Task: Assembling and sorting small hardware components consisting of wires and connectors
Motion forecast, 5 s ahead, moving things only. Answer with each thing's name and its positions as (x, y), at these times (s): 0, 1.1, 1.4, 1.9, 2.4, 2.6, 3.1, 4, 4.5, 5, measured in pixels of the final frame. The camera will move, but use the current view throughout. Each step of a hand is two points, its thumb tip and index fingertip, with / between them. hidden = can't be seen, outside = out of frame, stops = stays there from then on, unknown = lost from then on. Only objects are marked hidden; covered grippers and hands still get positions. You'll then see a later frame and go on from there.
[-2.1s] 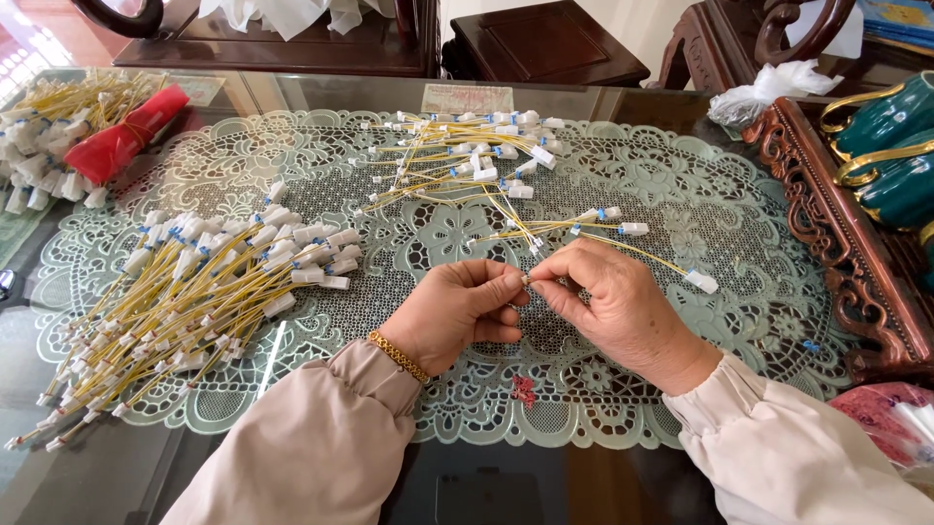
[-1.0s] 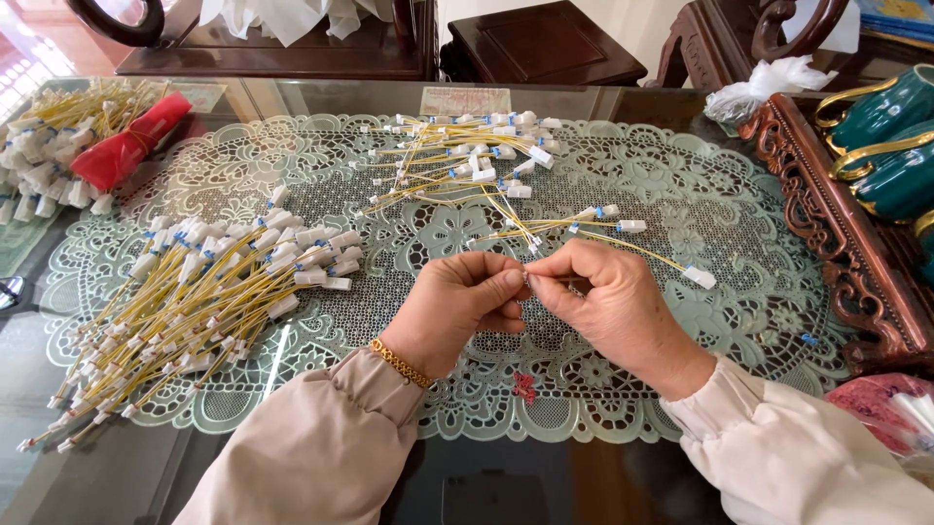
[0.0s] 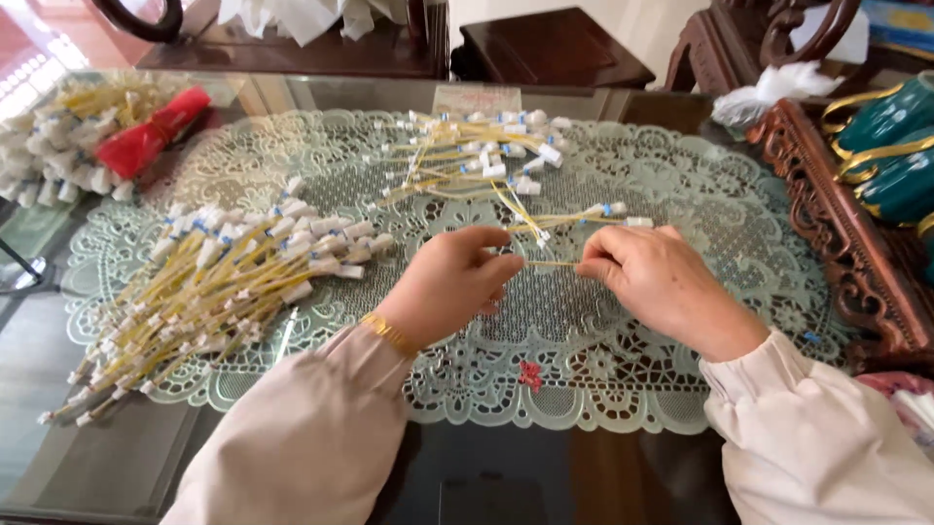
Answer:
yellow wire with white connectors: (572, 264) (562, 264) (562, 264) (566, 265) (568, 268) (567, 269) (539, 266) stops
left hand: (521, 261)/(512, 244) (501, 259)/(507, 258) (501, 261)/(509, 261) (505, 266)/(510, 260) (508, 268)/(515, 262) (512, 274)/(524, 269) (528, 275)/(536, 270) (533, 279)/(537, 281) (530, 276)/(534, 276) (524, 270)/(529, 269)
right hand: (574, 268)/(591, 271) (554, 320)/(551, 316) (542, 319)/(546, 313) (547, 299)/(541, 305) (536, 307)/(538, 310) (546, 274)/(542, 279) (544, 262)/(539, 262) (548, 266)/(532, 257) (547, 264)/(540, 263) (550, 262)/(545, 263)

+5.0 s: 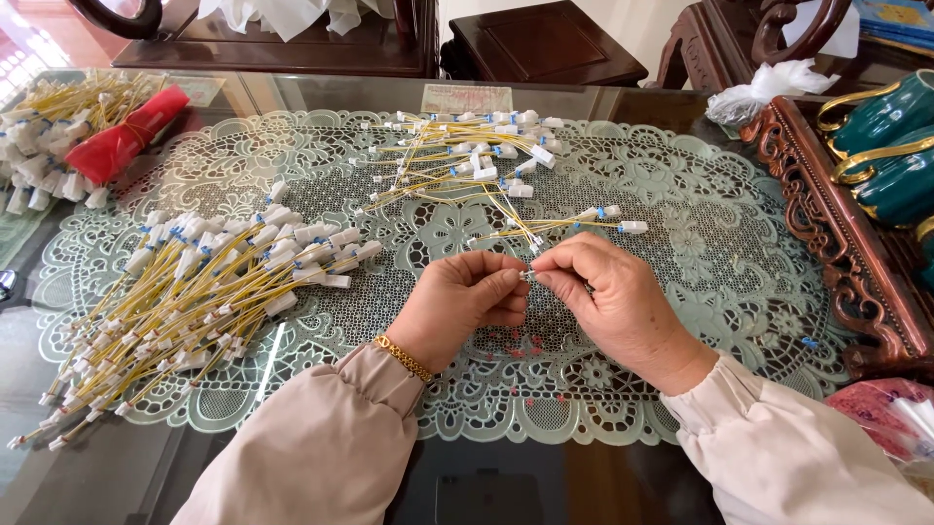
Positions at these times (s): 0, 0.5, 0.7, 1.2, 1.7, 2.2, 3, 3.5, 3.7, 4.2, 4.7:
yellow wire with white connectors: (537, 276) (535, 277) (536, 281) (535, 277) (538, 278) (556, 281) (270, 274) hidden hidden hidden hidden
yellow wire with white connectors: hidden hidden hidden hidden hidden hidden (506, 204) (524, 213) (553, 185) (568, 201) (542, 221)
left hand: (517, 274)/(522, 273) (516, 266)/(524, 282) (518, 269)/(527, 286) (518, 266)/(527, 282) (517, 265)/(527, 280) (520, 270)/(530, 284) (178, 268)/(171, 271) (480, 250)/(482, 234) (502, 259)/(505, 238) (461, 236)/(476, 215) (496, 257)/(495, 242)
right hand: (543, 268)/(538, 269) (538, 273)/(534, 271) (536, 277)/(529, 276) (537, 273)/(535, 272) (543, 275)/(537, 277) (543, 281)/(533, 284) (564, 239)/(560, 211) (554, 235)/(557, 232) (589, 190)/(586, 183) (605, 172)/(599, 159) (562, 230)/(551, 220)

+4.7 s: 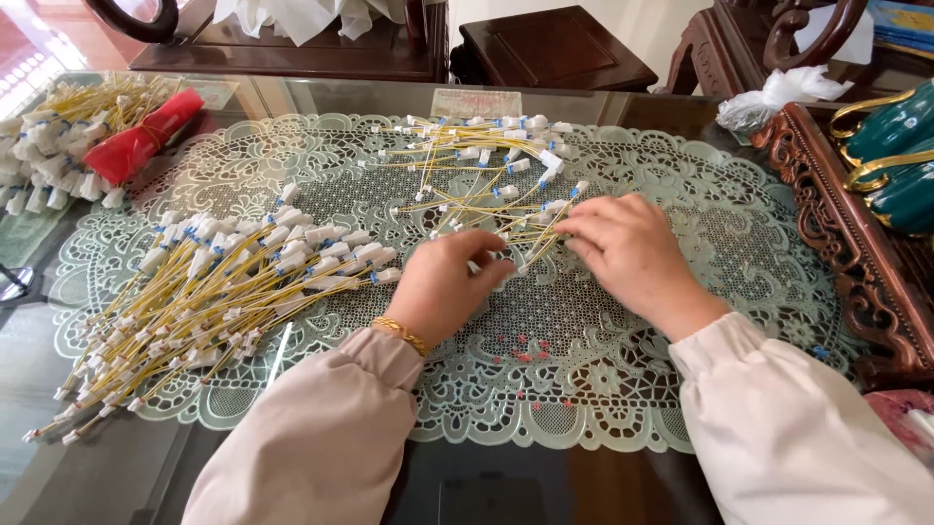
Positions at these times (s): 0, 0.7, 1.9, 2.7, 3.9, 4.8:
yellow wire with white connectors: hidden (559, 246) (574, 260) (562, 267) (538, 278) (538, 288)
left hand: (506, 263)/(505, 247) (505, 265)/(506, 250) (507, 274)/(509, 274) (519, 270)/(521, 264) (524, 287)/(527, 288) (528, 286)/(528, 287)
right hand: (573, 237)/(562, 227) (568, 240)/(573, 238) (499, 329)/(509, 330) (546, 275)/(534, 264) (540, 281)/(521, 248) (535, 277)/(528, 279)

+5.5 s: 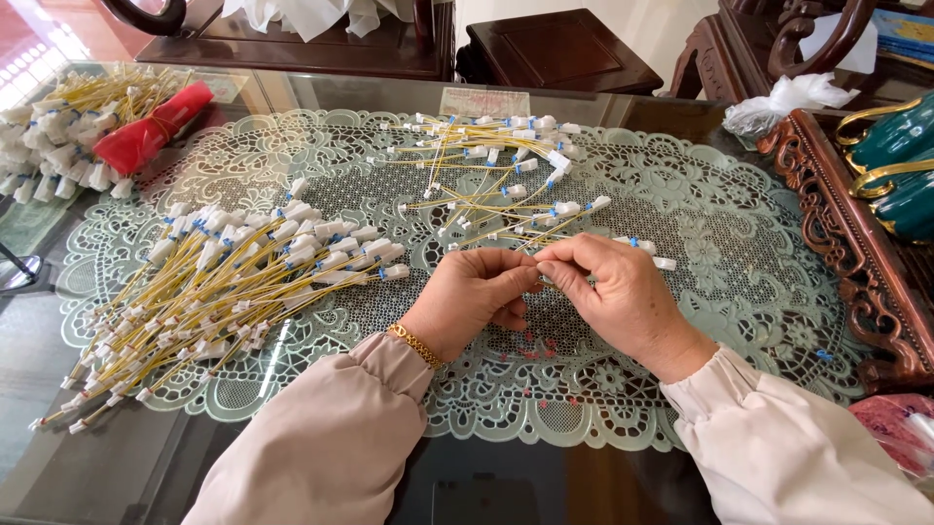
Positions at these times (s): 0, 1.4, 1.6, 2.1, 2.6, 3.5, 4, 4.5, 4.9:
yellow wire with white connectors: (546, 277) (545, 267) (544, 266) (542, 268) (543, 274) (566, 276) (400, 236) (297, 274) hidden
left hand: (537, 274)/(537, 274) (523, 257)/(523, 249) (525, 260)/(525, 246) (530, 265)/(520, 247) (529, 263)/(520, 248) (532, 270)/(525, 243) (444, 217)/(438, 184) (208, 257)/(201, 236) (500, 265)/(505, 240)
right hand: (546, 255)/(539, 261) (557, 256)/(549, 251) (547, 265)/(541, 260) (546, 267)/(542, 265) (543, 272)/(541, 273) (551, 277)/(542, 273) (547, 264)/(539, 254) (566, 251)/(568, 232) (558, 237)/(565, 229)

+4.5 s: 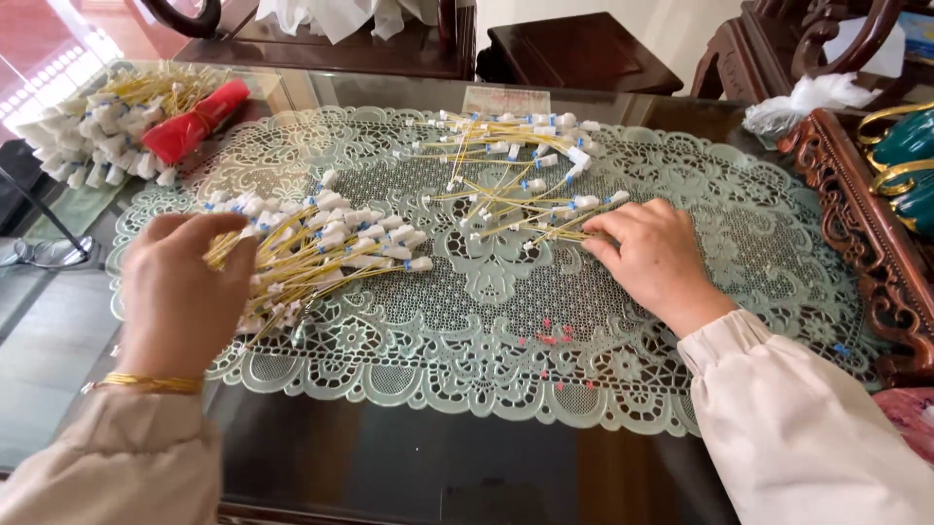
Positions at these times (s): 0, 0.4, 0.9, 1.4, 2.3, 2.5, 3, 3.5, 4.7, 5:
yellow wire with white connectors: (572, 236) (571, 237) (581, 244) (588, 265) (582, 266) (585, 266) (561, 264) stops
left hand: (250, 244)/(243, 224) (520, 259)/(526, 235) (536, 254)/(539, 245) (534, 246)/(535, 246) (525, 242)/(523, 249) (525, 248)/(522, 252) (548, 263)/(557, 262) (550, 262)/(556, 268) (538, 254)/(543, 256) (542, 259)/(544, 260)
right hand: (584, 248)/(586, 230) (577, 234)/(584, 227) (580, 242)/(586, 236) (594, 227)/(594, 232) (514, 338)/(524, 334) (511, 329)/(526, 326) (554, 255)/(560, 258) (558, 252)/(557, 254) stops

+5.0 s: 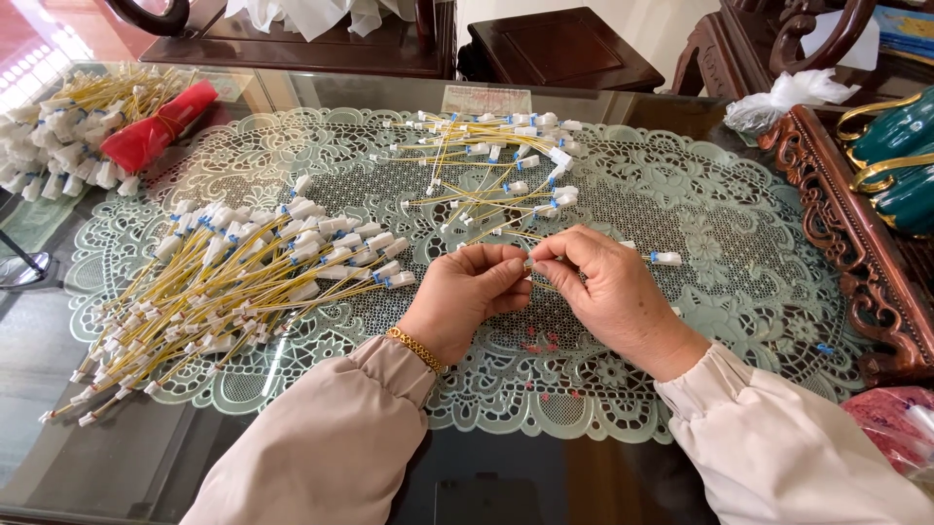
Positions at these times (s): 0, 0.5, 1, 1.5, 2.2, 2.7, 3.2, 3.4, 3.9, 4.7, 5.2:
yellow wire with white connectors: (537, 264) (537, 272) (538, 270) (561, 267) (354, 282) (338, 287) stops
yellow wire with white connectors: hidden hidden hidden hidden (553, 281) (549, 278) (542, 259) (552, 260) (548, 266) (542, 266) (539, 266)
left hand: (521, 259)/(524, 260) (523, 267)/(517, 250) (523, 267)/(518, 248) (531, 268)/(522, 239) (375, 220)/(369, 188) (404, 259)/(400, 237) (505, 260)/(510, 252) (501, 257)/(506, 248) (500, 264)/(508, 255) stops
right hand: (541, 259)/(535, 256) (540, 263)/(530, 263) (545, 268)/(537, 264) (551, 269)/(542, 266) (551, 287)/(564, 262) (537, 284)/(562, 285) (530, 302)/(533, 308) (515, 333)/(525, 329) (524, 306)/(528, 309) (529, 302)/(518, 313) (527, 310)/(532, 311)

